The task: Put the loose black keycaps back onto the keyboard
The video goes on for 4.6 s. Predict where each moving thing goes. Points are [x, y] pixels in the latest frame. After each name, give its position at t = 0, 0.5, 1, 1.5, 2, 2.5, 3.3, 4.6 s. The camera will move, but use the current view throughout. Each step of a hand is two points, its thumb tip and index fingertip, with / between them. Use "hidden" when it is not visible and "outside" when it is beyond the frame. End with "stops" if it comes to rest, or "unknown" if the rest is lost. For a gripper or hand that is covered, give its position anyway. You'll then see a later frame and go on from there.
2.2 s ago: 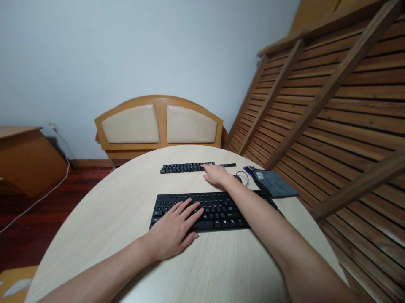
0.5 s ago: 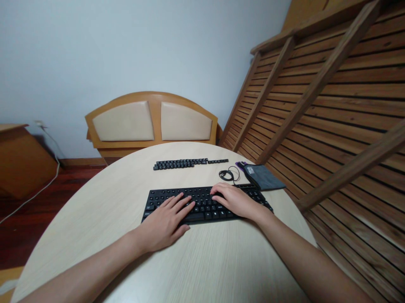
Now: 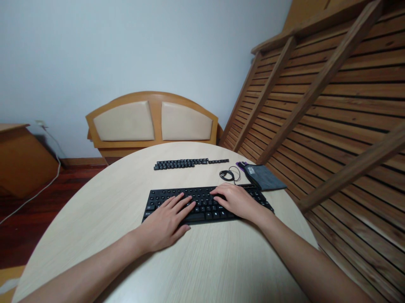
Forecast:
black keycap: [193, 165] [193, 165] [193, 165] [193, 165] [193, 165] [193, 165] [193, 165] [207, 189]
left hand: [189, 226]/[197, 204] [189, 227]/[197, 204] [189, 226]/[197, 204] [188, 226]/[197, 203] [189, 227]/[197, 204] [190, 227]/[197, 204] [192, 170]/[196, 168] [206, 191]/[208, 190]
right hand: [215, 197]/[210, 195] [215, 197]/[212, 199] [217, 194]/[211, 195] [216, 200]/[211, 201] stops

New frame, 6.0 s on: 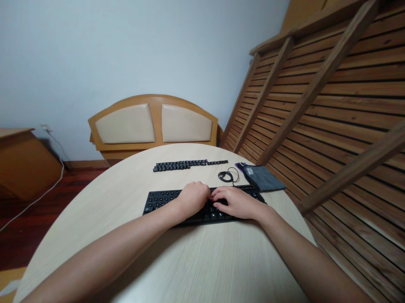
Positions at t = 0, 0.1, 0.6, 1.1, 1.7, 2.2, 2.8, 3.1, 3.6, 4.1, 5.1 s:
black keycap: [189, 167] [189, 167] [189, 167] [189, 167] [189, 167] [190, 172] [192, 181] [198, 192] [199, 198] [202, 199] [203, 200]
left hand: [204, 195]/[206, 200] [203, 198]/[205, 202] [207, 217]/[209, 198] [210, 213]/[211, 202] [194, 175]/[193, 170] [190, 175]/[193, 173] [191, 182]/[194, 181] [198, 195]/[200, 193] [197, 200]/[201, 199] stops

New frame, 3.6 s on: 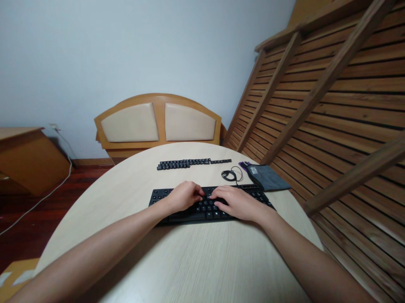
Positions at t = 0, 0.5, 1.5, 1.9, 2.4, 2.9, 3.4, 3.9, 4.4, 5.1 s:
black keycap: [188, 166] [188, 166] [188, 166] [188, 166] [188, 166] [188, 166] [188, 166] [191, 169] [198, 191] [198, 195]
left hand: [200, 198]/[204, 198] [200, 197]/[205, 202] [201, 196]/[205, 200] [208, 201]/[206, 202] [209, 222]/[207, 199] [189, 221]/[189, 197] stops
right hand: [216, 203]/[210, 200] [216, 204]/[211, 201] [216, 203]/[211, 200] [216, 204]/[210, 200] [214, 202]/[211, 200] [209, 195]/[212, 196] [190, 169]/[189, 163] [192, 172]/[191, 170] [199, 193]/[197, 191] [200, 199]/[197, 197]

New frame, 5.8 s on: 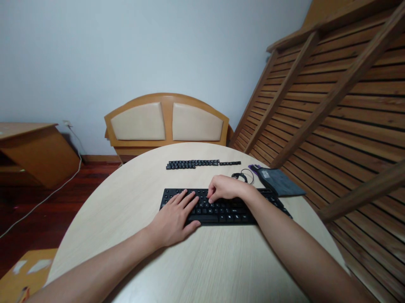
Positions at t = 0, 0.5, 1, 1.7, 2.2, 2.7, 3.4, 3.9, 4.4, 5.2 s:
black keycap: [194, 167] [194, 167] [194, 167] [194, 167] [194, 167] [193, 166] [206, 180] [205, 197] [205, 199] [206, 201]
right hand: [210, 203]/[209, 199] [211, 202]/[209, 202] [211, 202]/[209, 202] [212, 202]/[209, 202] [206, 187]/[205, 187] [197, 173]/[194, 164] [208, 182]/[206, 180] [207, 201]/[203, 199] [207, 201]/[204, 200] [212, 231]/[204, 201]

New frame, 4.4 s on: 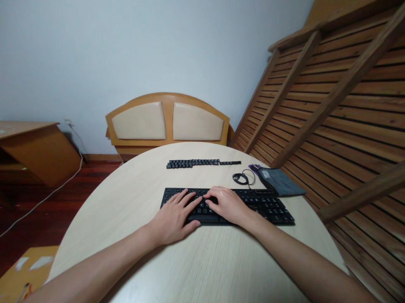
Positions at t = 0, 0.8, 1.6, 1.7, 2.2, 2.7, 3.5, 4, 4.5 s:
black keycap: [190, 167] [190, 167] [191, 167] [191, 166] [192, 168] [194, 174] [199, 197] stops
left hand: [199, 223]/[201, 198] [201, 224]/[205, 198] [190, 175]/[192, 174] [189, 173]/[192, 172] [191, 173]/[193, 174] [193, 176]/[197, 174] [198, 199]/[201, 197] stops
right hand: [207, 200]/[204, 199] [212, 230]/[204, 200] [208, 226]/[202, 200] [208, 226]/[202, 200] unknown

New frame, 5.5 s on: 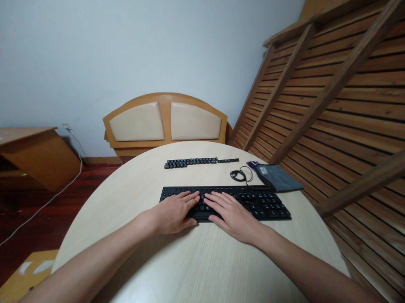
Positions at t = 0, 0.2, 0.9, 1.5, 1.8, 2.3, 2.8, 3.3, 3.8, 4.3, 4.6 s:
black keycap: [185, 165] [185, 165] [185, 165] [185, 165] [186, 166] [186, 167] [185, 172] [184, 175] [185, 177] [190, 194] [192, 196]
left hand: [196, 225]/[203, 200] [197, 222]/[202, 198] [194, 196]/[199, 194] [188, 174]/[187, 171] [189, 175]/[189, 173] [189, 172]/[189, 170] [185, 174]/[189, 173] [185, 176]/[188, 178] [186, 178]/[188, 177] [192, 196]/[193, 194] [192, 197]/[194, 196]

